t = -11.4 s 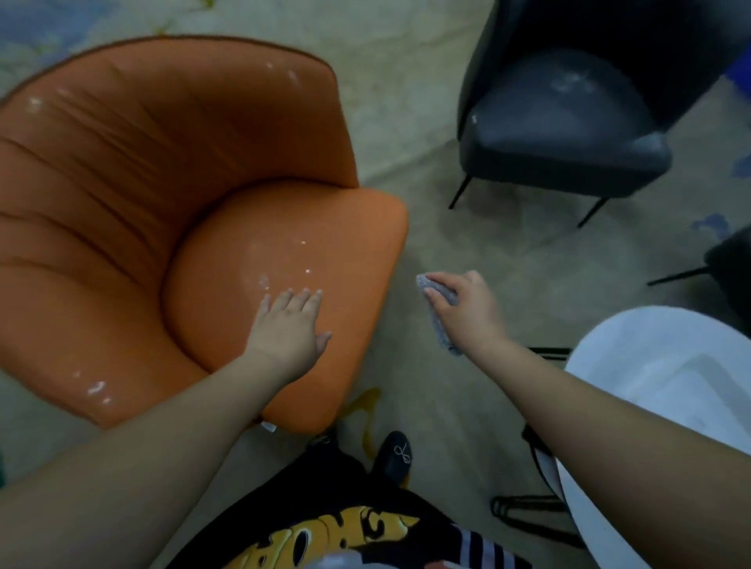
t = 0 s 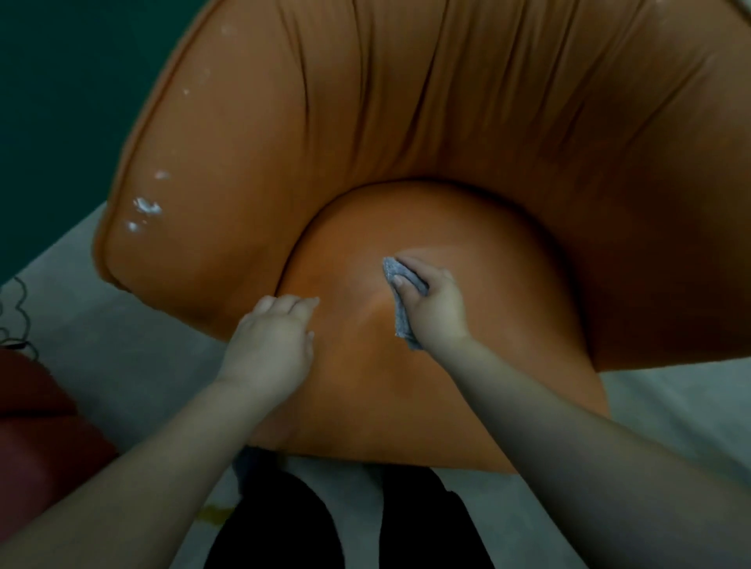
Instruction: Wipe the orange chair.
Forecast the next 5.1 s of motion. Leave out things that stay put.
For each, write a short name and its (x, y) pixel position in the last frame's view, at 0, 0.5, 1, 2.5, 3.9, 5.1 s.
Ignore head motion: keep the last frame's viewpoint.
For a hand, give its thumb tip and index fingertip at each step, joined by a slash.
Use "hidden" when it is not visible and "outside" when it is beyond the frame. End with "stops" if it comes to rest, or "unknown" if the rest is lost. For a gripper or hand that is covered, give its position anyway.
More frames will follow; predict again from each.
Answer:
light blue-gray cleaning cloth: (402, 300) (354, 290) (265, 286) (198, 212) (232, 89) outside
right hand: (400, 273)/(399, 253) (364, 255)/(375, 235) (278, 243)/(292, 217) (214, 190)/(235, 174) (238, 63)/(257, 39) outside

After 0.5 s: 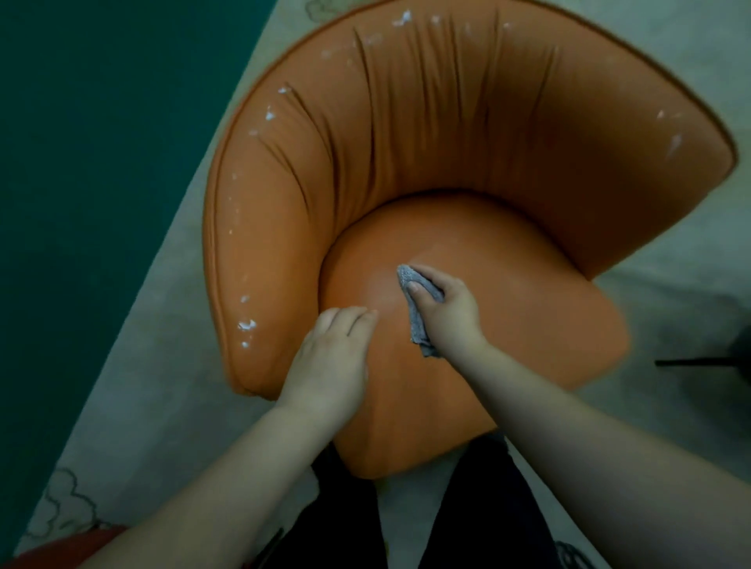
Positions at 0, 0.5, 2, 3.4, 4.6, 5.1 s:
light blue-gray cleaning cloth: (418, 307) (373, 333) (276, 311) (256, 213) (263, 124) (282, 89)
left hand: (354, 352)/(372, 311) (223, 289)/(252, 251) (218, 296)/(242, 251) (221, 240)/(221, 160) (231, 153)/(256, 76) (262, 123)/(281, 49)
right hand: (414, 280)/(412, 263) (367, 300)/(365, 279) (280, 290)/(288, 271) (253, 193)/(259, 171) (268, 102)/(281, 85) (280, 76)/(294, 53)

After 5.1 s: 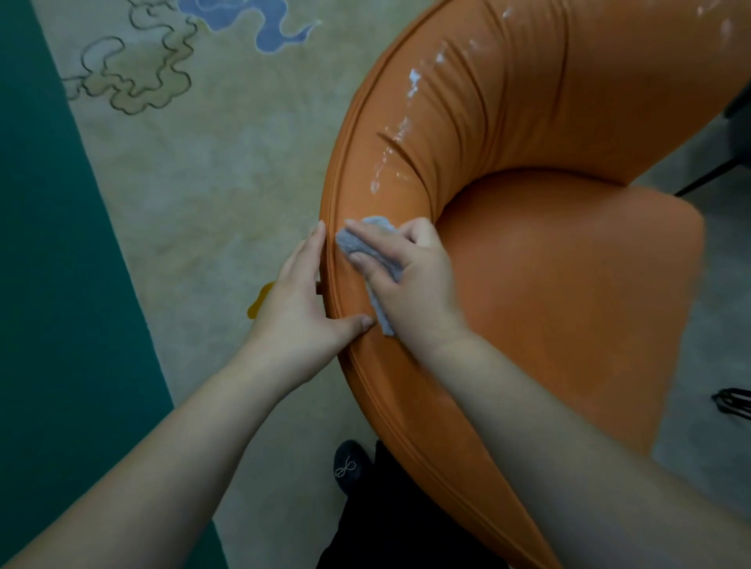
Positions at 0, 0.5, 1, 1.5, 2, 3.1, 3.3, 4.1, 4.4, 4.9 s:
light blue-gray cleaning cloth: (372, 265) (410, 283) (440, 288) (423, 259) (399, 181) (433, 153) (420, 127) (438, 89) (447, 63) (469, 91)
left hand: (373, 319)/(319, 216) (374, 314)/(321, 209) (375, 315)/(322, 210) (380, 288)/(328, 188) (382, 245)/(338, 143) (382, 176)/(371, 70) (385, 160)/(377, 58) (405, 109)/(412, 14) (410, 86)/(440, 6) (414, 70)/(453, 8)
right hand: (359, 252)/(355, 215) (394, 273)/(383, 256) (427, 277)/(419, 270) (411, 233)/(408, 204) (396, 155)/(401, 124) (439, 122)/(448, 97) (416, 103)/(425, 77) (432, 67)/(441, 45) (449, 41)/(465, 14) (477, 75)/(487, 50)

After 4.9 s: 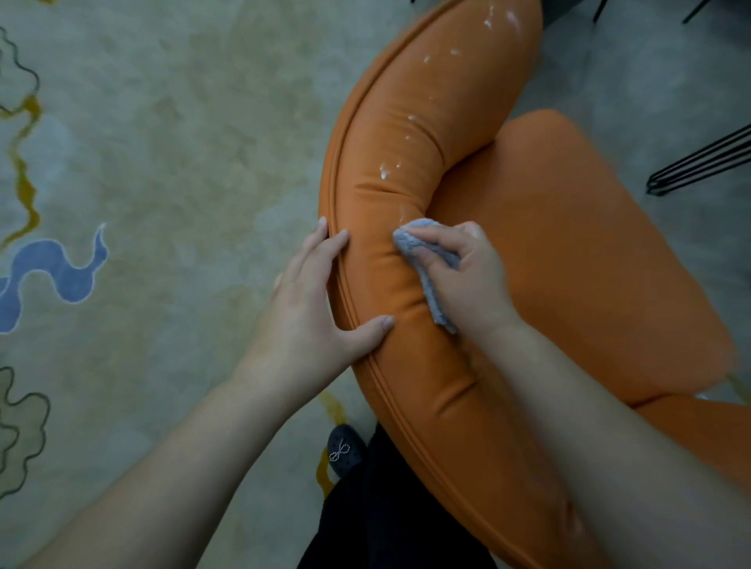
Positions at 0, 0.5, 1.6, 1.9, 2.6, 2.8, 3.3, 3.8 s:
light blue-gray cleaning cloth: (425, 267) (438, 235) (410, 147) (399, 126) (455, 93) (444, 96) (471, 91) (468, 40)
left hand: (394, 325)/(347, 227) (386, 247)/(343, 167) (379, 156)/(379, 86) (379, 147)/(387, 77) (395, 110)/(410, 44) (399, 101)/(416, 35) (416, 81)/(438, 12) (429, 53)/outside
right hand: (414, 246)/(405, 225) (432, 203)/(430, 177) (408, 129)/(413, 95) (404, 104)/(415, 72) (464, 60)/(477, 40) (442, 72)/(457, 52) (481, 60)/(495, 45) (484, 15)/outside

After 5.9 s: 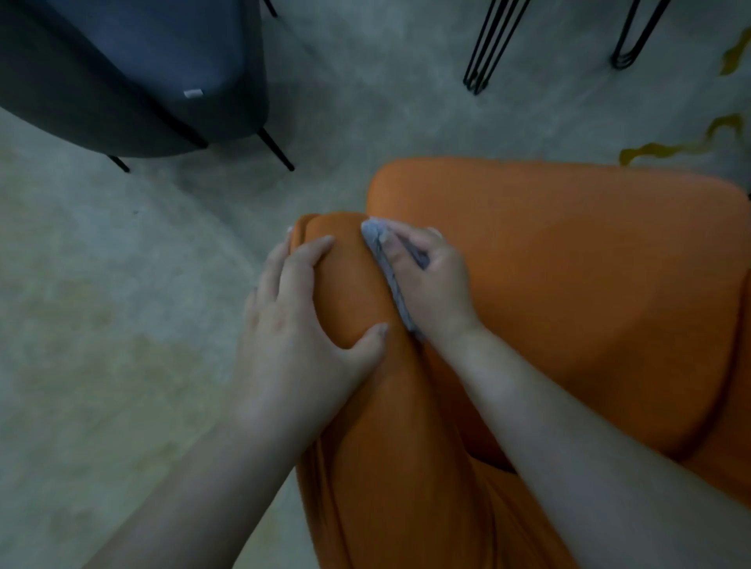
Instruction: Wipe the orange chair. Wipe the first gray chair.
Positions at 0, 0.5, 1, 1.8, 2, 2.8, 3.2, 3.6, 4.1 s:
light blue-gray cleaning cloth: (391, 270) (415, 326) (442, 385) (305, 294) (139, 232) outside outside outside outside

